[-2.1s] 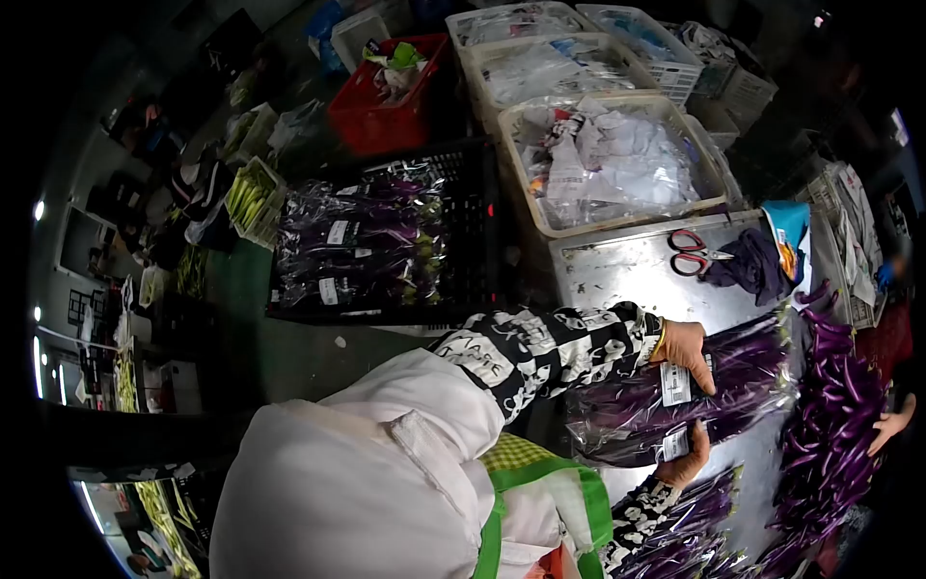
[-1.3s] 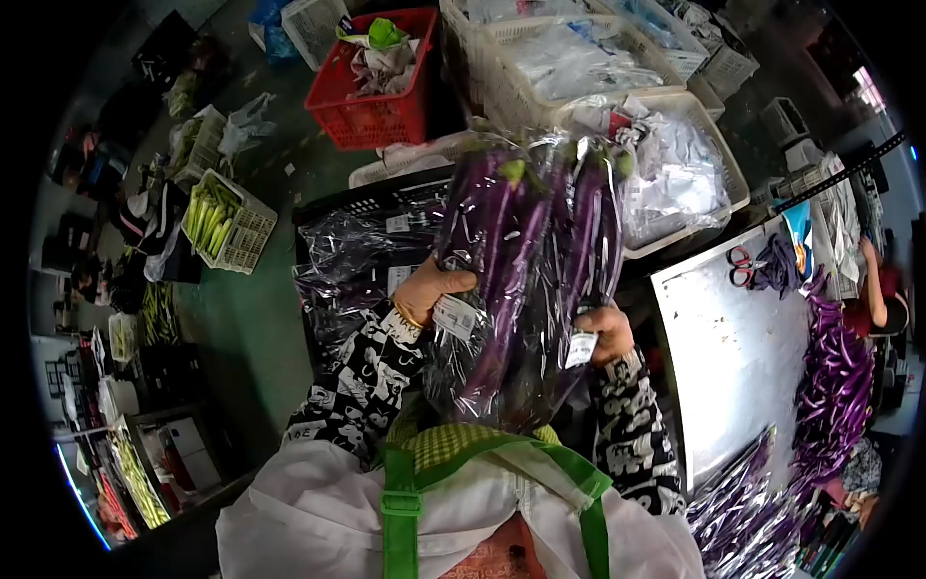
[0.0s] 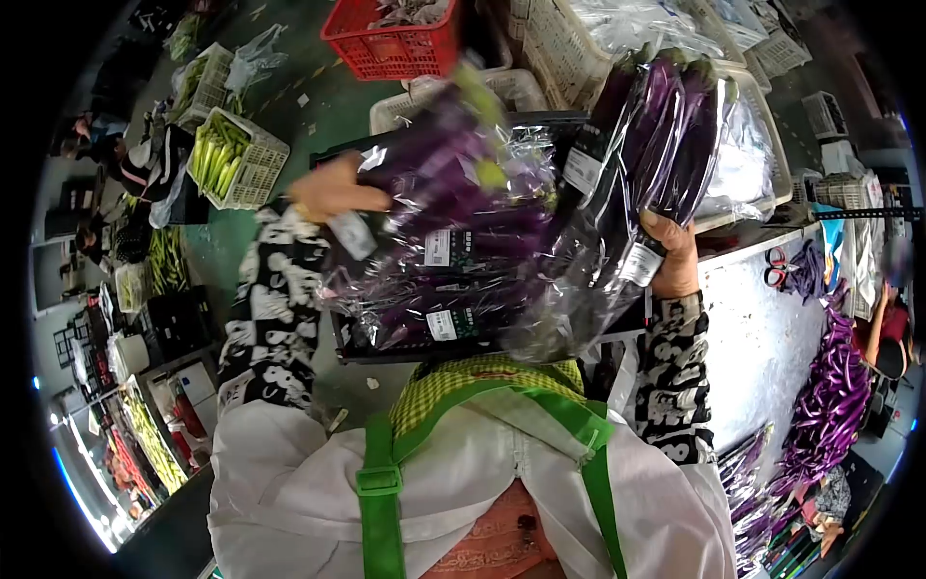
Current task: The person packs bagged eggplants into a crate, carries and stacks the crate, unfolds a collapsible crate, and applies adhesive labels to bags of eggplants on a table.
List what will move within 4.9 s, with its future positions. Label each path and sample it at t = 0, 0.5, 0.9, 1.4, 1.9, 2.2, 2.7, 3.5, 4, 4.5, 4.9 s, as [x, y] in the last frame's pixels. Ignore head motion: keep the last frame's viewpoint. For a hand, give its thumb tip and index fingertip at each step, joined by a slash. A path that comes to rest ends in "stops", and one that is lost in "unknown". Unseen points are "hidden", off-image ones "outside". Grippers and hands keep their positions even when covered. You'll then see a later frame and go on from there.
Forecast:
bag of eggplants: [409, 185] [349, 201] [481, 132] [563, 188] [590, 188] [621, 199] [596, 214] stops
bag of eggplants: [590, 185] [436, 258] [452, 258] [477, 256] [477, 256] [477, 256] [445, 267] [452, 246] [454, 237] [463, 241] [465, 245]
bag of eggplants: [655, 203] [507, 258] [698, 180] [606, 190] hidden hidden hidden hidden hidden hidden hidden
black crate of bagged eggplants: [470, 246] [470, 246] [470, 246] [470, 246] [470, 246] [470, 246] [470, 246] [470, 246] [470, 246] [470, 246] [489, 230]
left hand: [387, 201]/[402, 174] [323, 218]/[318, 193] [458, 137]/[465, 130] [572, 178]/[565, 190] [595, 194]/[591, 206] [618, 200]/[613, 219] [489, 282]/[483, 240] [408, 286]/[394, 275] [401, 213]/[383, 201] [400, 219]/[381, 200] [323, 252]/[318, 263]
right hand: [648, 212]/[642, 189] [477, 276]/[474, 265] [653, 216]/[658, 196] [590, 213]/[612, 215] [618, 210]/[608, 208] [619, 246]/[655, 214] [590, 256]/[607, 227] [569, 243]/[565, 232] [463, 257]/[450, 203] [490, 260]/[477, 206] [630, 242]/[642, 230]

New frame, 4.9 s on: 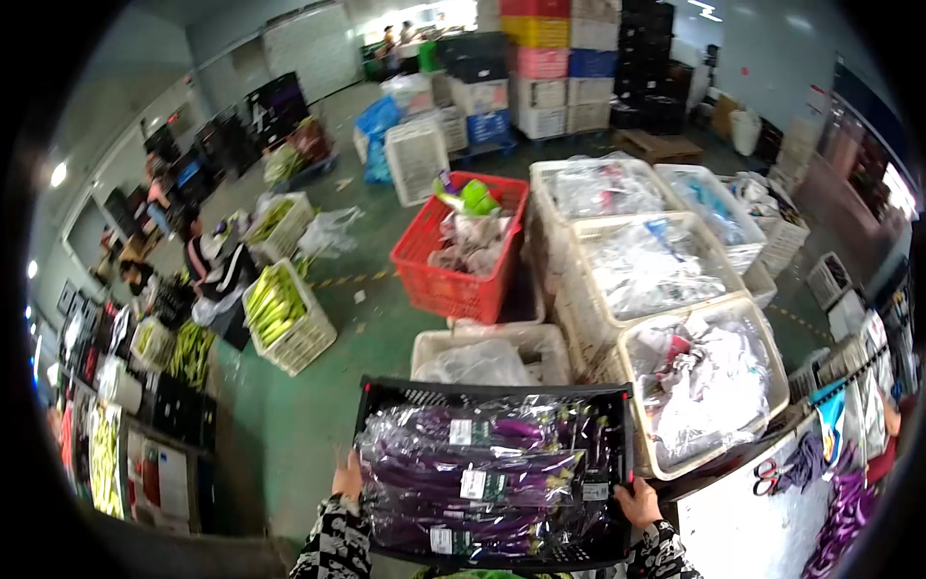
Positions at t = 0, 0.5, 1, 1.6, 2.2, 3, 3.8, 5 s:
black crate of bagged eggplants: [495, 475] [468, 470] [322, 450] [306, 344] [326, 234] [387, 142] [468, 108] [589, 89]
left hand: [352, 451]/[343, 457] [359, 450]/[357, 462] [248, 416]/[250, 420] [240, 325]/[241, 335] [271, 239]/[270, 250] [348, 138]/[346, 143] [445, 100]/[441, 106] [568, 83]/[562, 87]
right hand: [617, 489]/[630, 477] [583, 489]/[593, 488] [379, 485]/[389, 496] [386, 361]/[388, 366] [379, 221]/[382, 225] [433, 141]/[436, 142] [495, 109]/[503, 114] [614, 89]/[616, 90]

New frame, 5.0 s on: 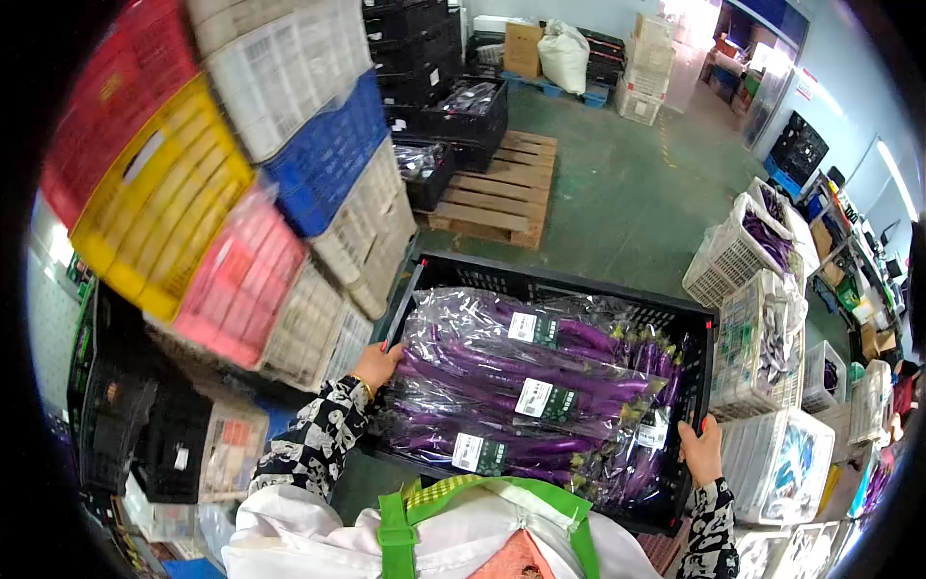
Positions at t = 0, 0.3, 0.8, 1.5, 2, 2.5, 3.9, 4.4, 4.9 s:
black crate of bagged eggplants: [538, 391] [559, 310] [544, 113] [522, 55] [495, 38] [455, 58] [447, 67] [446, 69] [450, 90]
left hand: [406, 345]/[388, 350] [416, 301]/[408, 316] [447, 153]/[439, 165] [448, 101]/[448, 110] [432, 79]/[434, 82] [416, 106]/[420, 108] [423, 105]/[429, 110] [420, 115]/[429, 118] [418, 108]/[429, 112]
right hand: [683, 422]/[689, 421] [693, 349]/[697, 348] [645, 150]/[651, 153] [587, 70]/[589, 72] [539, 46]/[543, 48] [483, 58]/[488, 60] [459, 78]/[464, 79] [460, 74]/[462, 76] [450, 58]/[448, 59]

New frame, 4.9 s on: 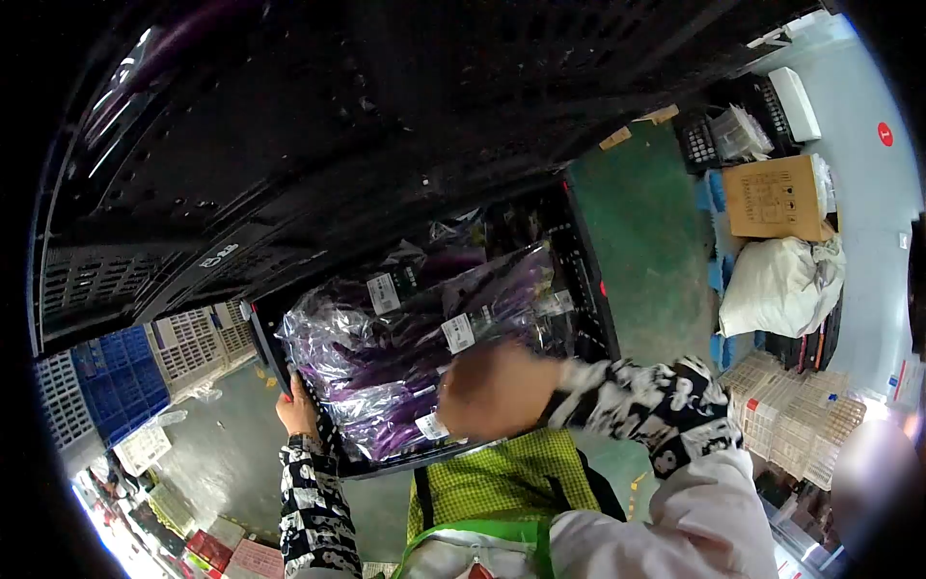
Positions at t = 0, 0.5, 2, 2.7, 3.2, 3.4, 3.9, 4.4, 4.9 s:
black crate of bagged eggplants: [441, 330] [442, 330] [451, 315] [433, 329] [450, 308] [455, 289] [416, 278] [416, 278] hidden
left hand: [293, 373]/[305, 397] [299, 371]/[304, 388] [272, 300]/[265, 301] [354, 429]/[368, 413] [377, 400]/[387, 397] [383, 392]/[394, 389] [428, 527]/[435, 521] [450, 536]/[453, 530] [312, 556]/[313, 552]
right hand: [499, 310]/[502, 299] [523, 241]/[521, 223] [594, 180]/[615, 178] [559, 366]/[586, 365] [574, 363]/[592, 362] [578, 355]/[595, 353] [400, 409]/[404, 397] [302, 442]/[304, 432] [246, 400]/[250, 397]

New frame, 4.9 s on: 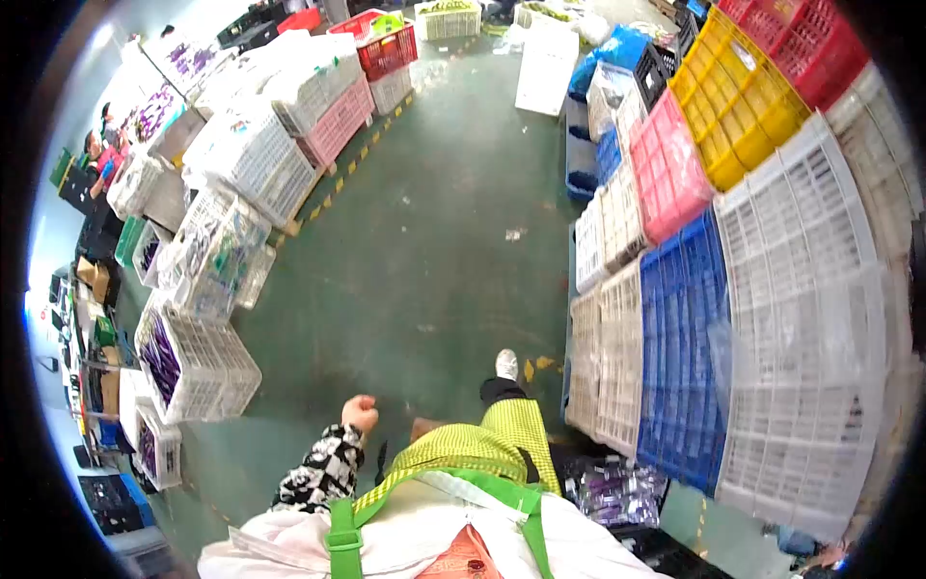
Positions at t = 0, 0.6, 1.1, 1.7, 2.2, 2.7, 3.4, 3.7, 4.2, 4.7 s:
left hand: [373, 410]/[372, 402] [387, 309]/[388, 311] [442, 102]/[443, 101] [434, 127]/[432, 131] [428, 12]/[429, 11] [398, 5]/[398, 4] [334, 8]/[334, 8] [321, 21]/[320, 22] [289, 40]/[287, 43] [308, 39]/[308, 37]
right hand: [572, 499]/[571, 504] [530, 138]/[527, 139] [574, 173]/[577, 175] [496, 32]/[494, 35] [512, 33]/[513, 33] outside [397, 2]/[400, 1] [350, 6]/[352, 5] [270, 21]/[271, 22] [244, 43]/[248, 41]

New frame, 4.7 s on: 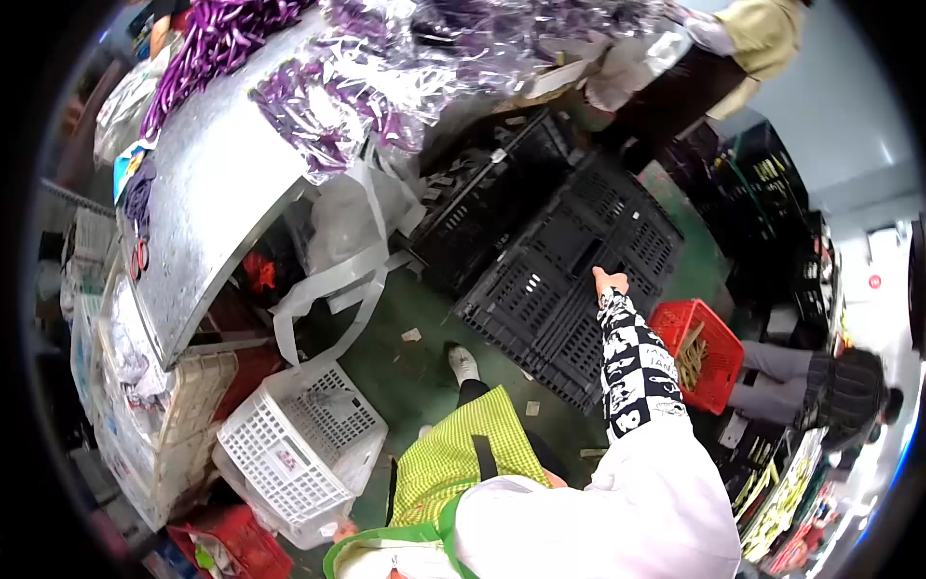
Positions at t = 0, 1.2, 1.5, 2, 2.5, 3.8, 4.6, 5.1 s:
empty black collapsible crate: [576, 275] [222, 458] [241, 489] [249, 484] [275, 462] [235, 483] [266, 461] [247, 487]
white paper label: hidden hidden hidden [243, 540] [243, 540] [243, 540] [278, 521] [283, 520]
left hand: [350, 520]/[351, 524] [340, 537]/[354, 538] [379, 562]/[387, 560] [335, 574]/[337, 570] [267, 455]/[257, 458] [198, 495]/[194, 497] [294, 512]/[295, 515] [293, 504]/[297, 506]
right hand: [594, 267]/[616, 278] [258, 462]/[219, 441] [252, 483]/[229, 488] [296, 495]/[292, 488] [281, 429]/[278, 410] [168, 389]/[154, 379] [172, 383]/[166, 368] [232, 469]/[226, 471]

